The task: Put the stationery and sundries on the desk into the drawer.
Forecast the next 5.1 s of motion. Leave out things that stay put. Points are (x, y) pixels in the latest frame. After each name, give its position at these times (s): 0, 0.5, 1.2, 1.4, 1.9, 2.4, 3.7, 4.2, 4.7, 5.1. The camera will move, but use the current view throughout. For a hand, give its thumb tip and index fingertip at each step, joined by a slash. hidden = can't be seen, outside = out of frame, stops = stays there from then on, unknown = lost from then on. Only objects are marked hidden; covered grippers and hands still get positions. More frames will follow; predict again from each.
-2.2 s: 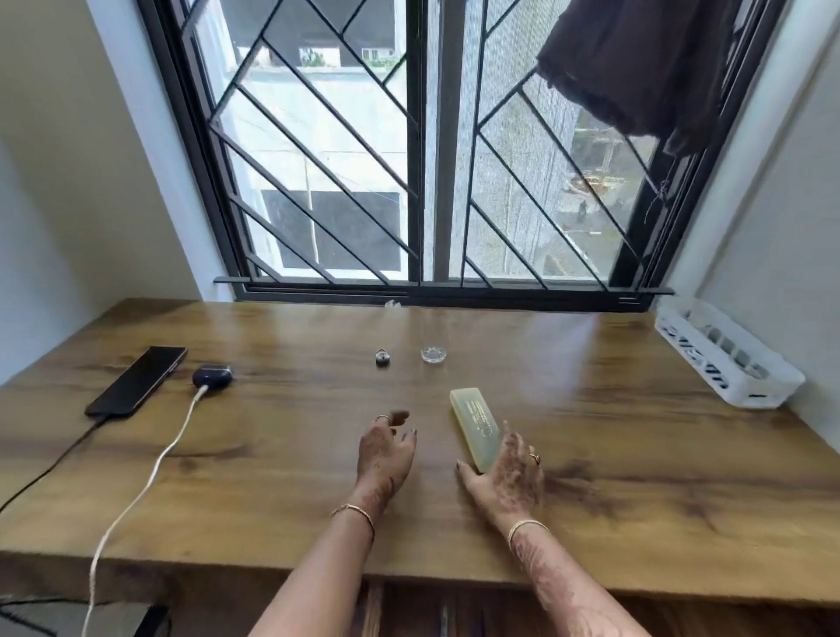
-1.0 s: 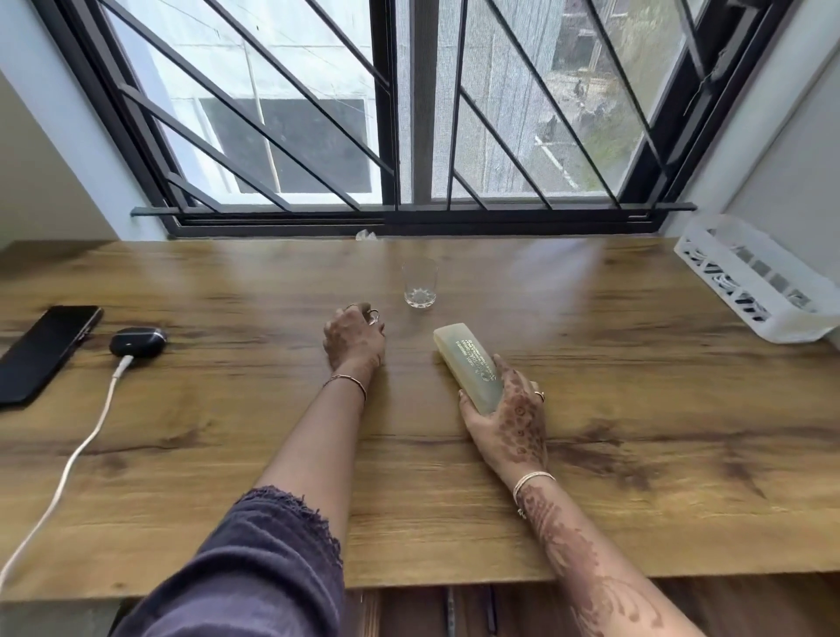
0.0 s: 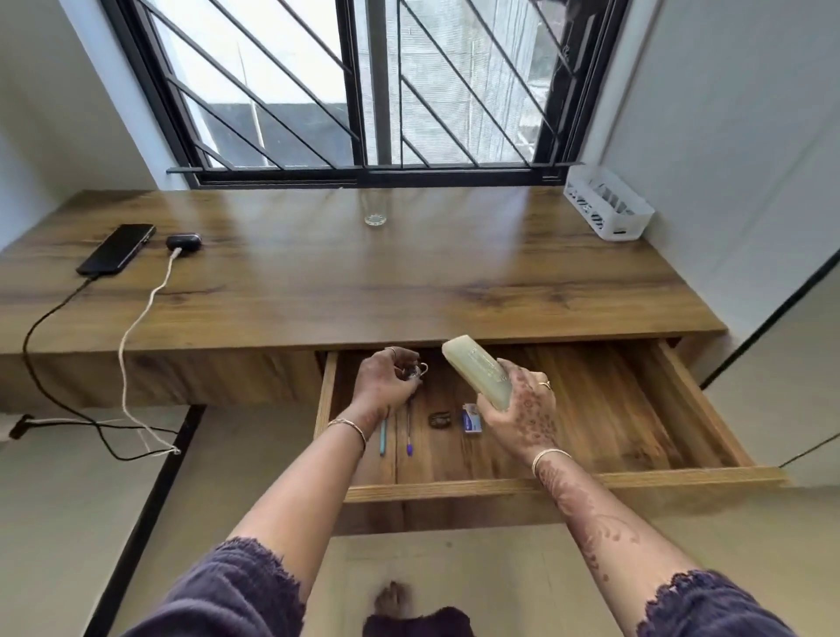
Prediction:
pale translucent pencil case: (480, 372) (512, 392) (514, 398) (517, 406) stops
small round metal keyring: (412, 370) (439, 386) (447, 387) stops
clear drinking glass: (374, 208) (374, 208) (374, 208) (374, 208) (374, 208) (376, 208) (456, 286) (530, 370) (573, 383) (572, 389)
left hand: (419, 378)/(419, 359) (437, 398)/(449, 378) (449, 393)/(450, 371) (455, 364)/(448, 355) (378, 249)/(374, 253) (384, 204)/(360, 203) (471, 303)/(448, 286) (541, 391)/(522, 369) (545, 396)/(567, 382) (554, 400)/(559, 391)
right hand: (478, 396)/(500, 358) (505, 413)/(542, 397) (495, 409)/(551, 392) (483, 382)/(526, 355) (396, 281)/(435, 245) (367, 218)/(398, 200) (451, 303)/(471, 280) (530, 380)/(541, 364) (555, 393)/(582, 374) (553, 401)/(579, 385)

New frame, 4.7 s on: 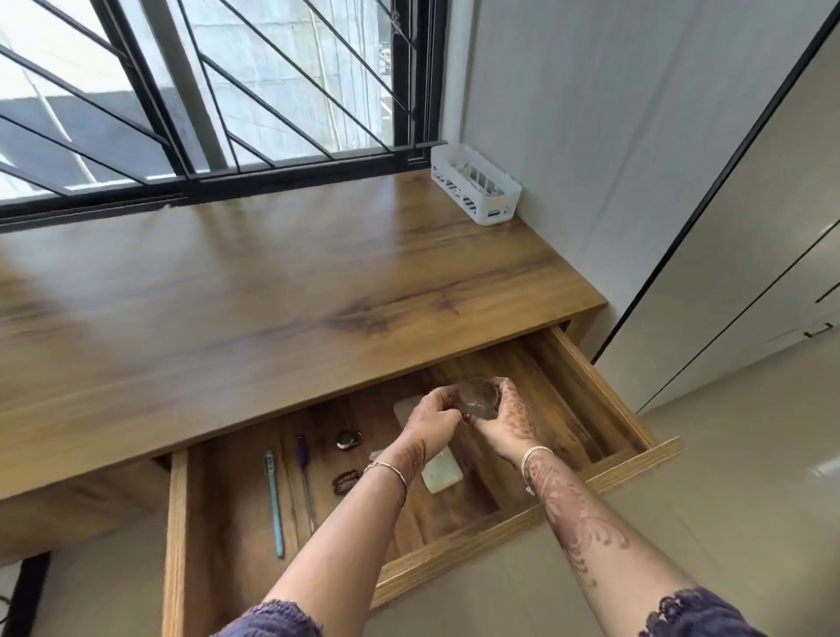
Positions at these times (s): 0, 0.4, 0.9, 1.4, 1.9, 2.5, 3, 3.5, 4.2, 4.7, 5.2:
clear drinking glass: (478, 398) (479, 401) (478, 399) (483, 415) (483, 415) (483, 415) (483, 415) hidden hidden hidden hidden
wooden desk drawer: (407, 466) (407, 466) (407, 466) (407, 466) (407, 466) (438, 465) (423, 444) (408, 419) (404, 399) (402, 392) (403, 390)
left hand: (453, 425)/(472, 399) (462, 424)/(467, 405) (471, 431)/(465, 400) (453, 462)/(447, 418) (425, 583)/(425, 554) (392, 608)/(395, 578) (384, 540)/(371, 532) (348, 469)/(348, 460) (339, 416)/(336, 401) (338, 408)/(337, 394) (325, 403)/(341, 387)
right hand: (462, 414)/(485, 384) (463, 421)/(485, 393) (465, 417)/(495, 381) (472, 445)/(515, 388) (492, 541)/(493, 495) (525, 532)/(520, 526) (490, 479)/(478, 464) (465, 412)/(458, 416) (442, 373)/(438, 375) (437, 370)/(426, 371) (434, 361)/(427, 371)

